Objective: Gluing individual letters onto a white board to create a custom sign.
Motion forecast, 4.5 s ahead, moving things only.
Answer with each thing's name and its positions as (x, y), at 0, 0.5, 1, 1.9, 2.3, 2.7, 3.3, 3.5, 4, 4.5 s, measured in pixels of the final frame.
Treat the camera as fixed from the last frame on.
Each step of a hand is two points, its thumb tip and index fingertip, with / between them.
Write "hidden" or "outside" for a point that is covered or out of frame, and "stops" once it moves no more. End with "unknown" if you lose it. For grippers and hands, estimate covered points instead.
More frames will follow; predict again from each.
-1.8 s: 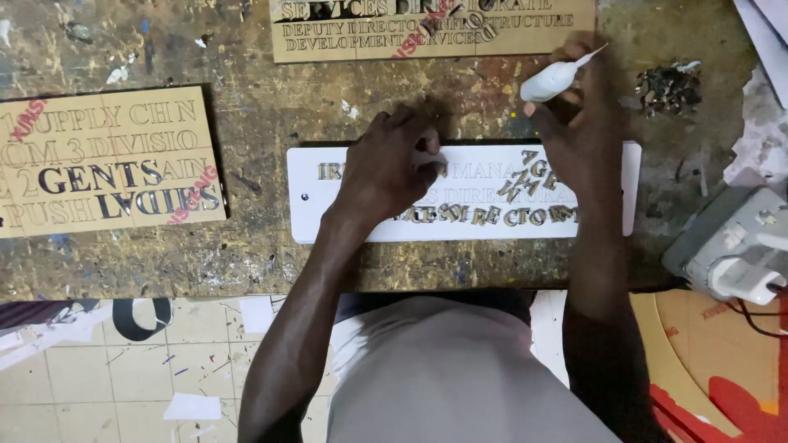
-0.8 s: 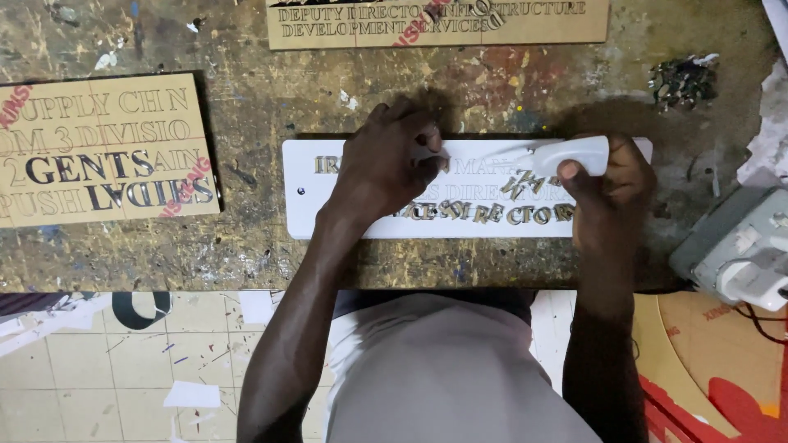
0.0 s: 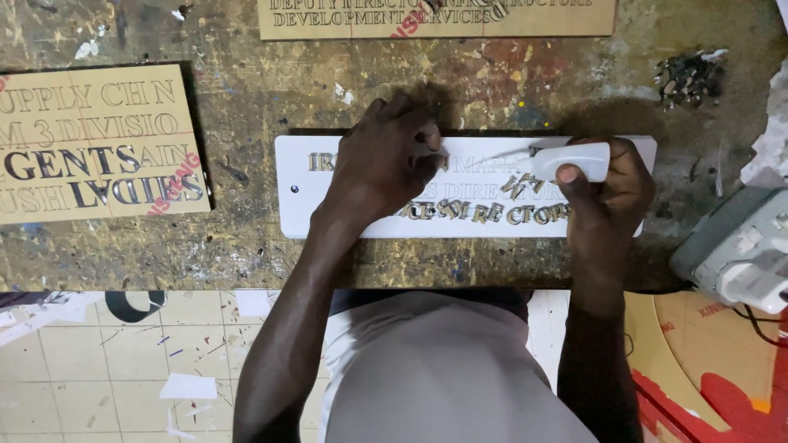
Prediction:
right hand: (565, 166)/(577, 155) (562, 166)/(577, 153) (556, 163)/(570, 151) (551, 167)/(572, 148) stops

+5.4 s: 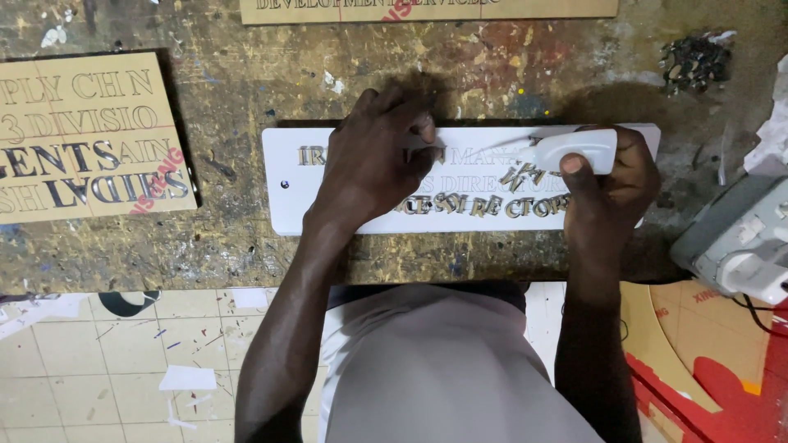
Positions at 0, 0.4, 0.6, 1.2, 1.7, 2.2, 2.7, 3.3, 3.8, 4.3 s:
white glue bottle with thin nozzle: (575, 151) (573, 152) (573, 151) (574, 152) (581, 148) (585, 148) (583, 150) (580, 152) (581, 151) (647, 137)
left hand: (426, 154)/(428, 144) (423, 155)/(428, 142) (424, 154)/(429, 140) (426, 153)/(430, 147) (425, 153)/(433, 134) (427, 152)/(426, 146) (428, 152)/(427, 147) (425, 154)/(434, 120) (430, 154)/(432, 128) (430, 152)/(425, 142)
right hand: (570, 156)/(587, 143) (564, 157)/(582, 142) (566, 155)/(582, 141) (567, 156)/(583, 143) (575, 150)/(588, 146) (580, 150)/(590, 145) (579, 152)/(592, 145) (576, 153)/(587, 146) (578, 153)/(589, 146) (656, 142)/(662, 138)

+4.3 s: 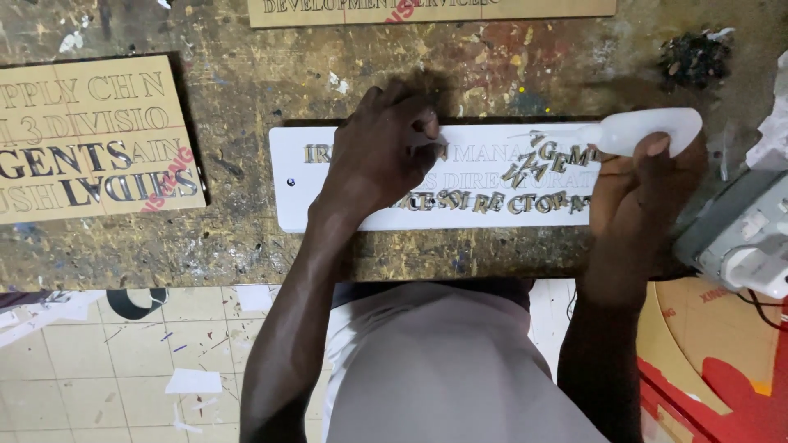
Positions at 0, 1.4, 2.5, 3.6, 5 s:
white glue bottle with thin nozzle: (646, 130) (604, 60) (597, 61) stops
small cut-out letter M: (515, 175) (515, 175) (500, 183) (463, 157) (464, 152)
right hand: (656, 136)/(662, 132) (587, 89)/(629, 37) (498, 198)/(499, 176) (484, 169)/(477, 154) (476, 159)/(475, 147)

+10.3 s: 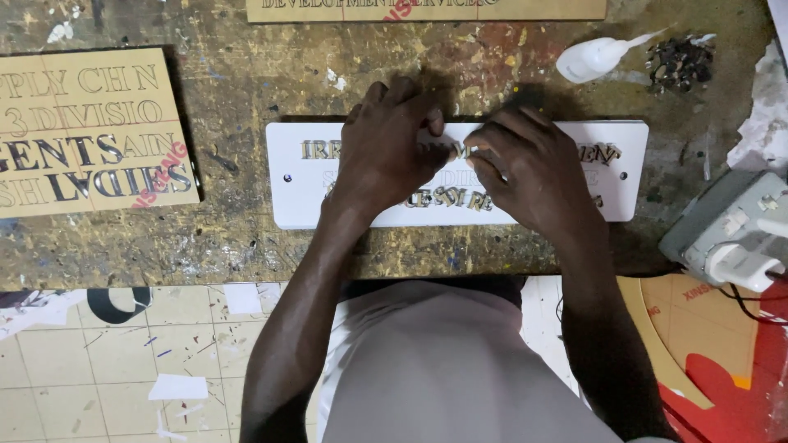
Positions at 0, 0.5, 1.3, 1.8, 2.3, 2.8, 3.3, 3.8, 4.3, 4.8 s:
left hand: (449, 150)/(430, 138) (449, 153)/(432, 138) (446, 154)/(431, 139) (449, 142)/(430, 134) (459, 147)/(432, 135) (456, 148)/(437, 130) (455, 150)/(435, 128) (455, 148)/(448, 97) (457, 148)/(434, 132) (457, 152)/(444, 125)

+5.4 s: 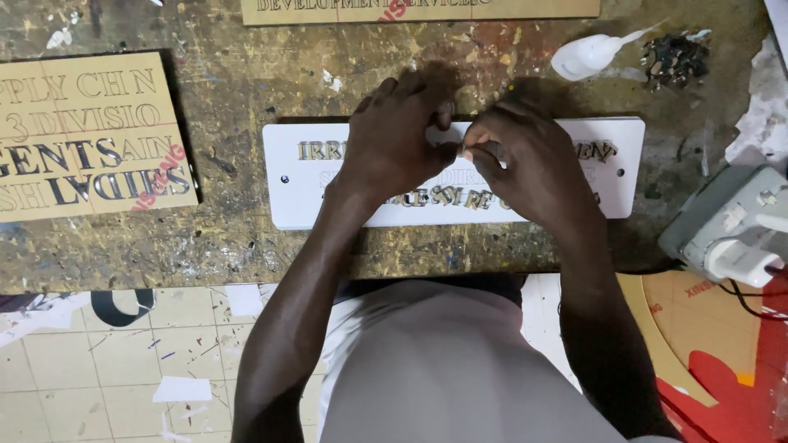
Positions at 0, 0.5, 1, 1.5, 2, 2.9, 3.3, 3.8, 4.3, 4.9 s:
white glue bottle with thin nozzle: (586, 57) (586, 57) (586, 57) (586, 57) (586, 57) (586, 57) (586, 57) (583, 59) (619, 121) (606, 154)
left hand: (453, 150)/(441, 123) (452, 150)/(438, 126) (452, 150)/(442, 123) (460, 155)/(466, 73) (461, 151)/(443, 125) (456, 155)/(470, 74) (461, 154)/(470, 67) (459, 156)/(469, 66) (460, 155)/(469, 66) (461, 155)/(473, 74)
right hand: (473, 153)/(473, 147) (467, 153)/(472, 147) (470, 154)/(473, 143) (477, 155)/(472, 142) (473, 151)/(474, 144) (522, 122)/(516, 120) (628, 73)/(682, 71) (578, 76)/(597, 38) (602, 131)/(619, 104) (600, 155)/(598, 140)

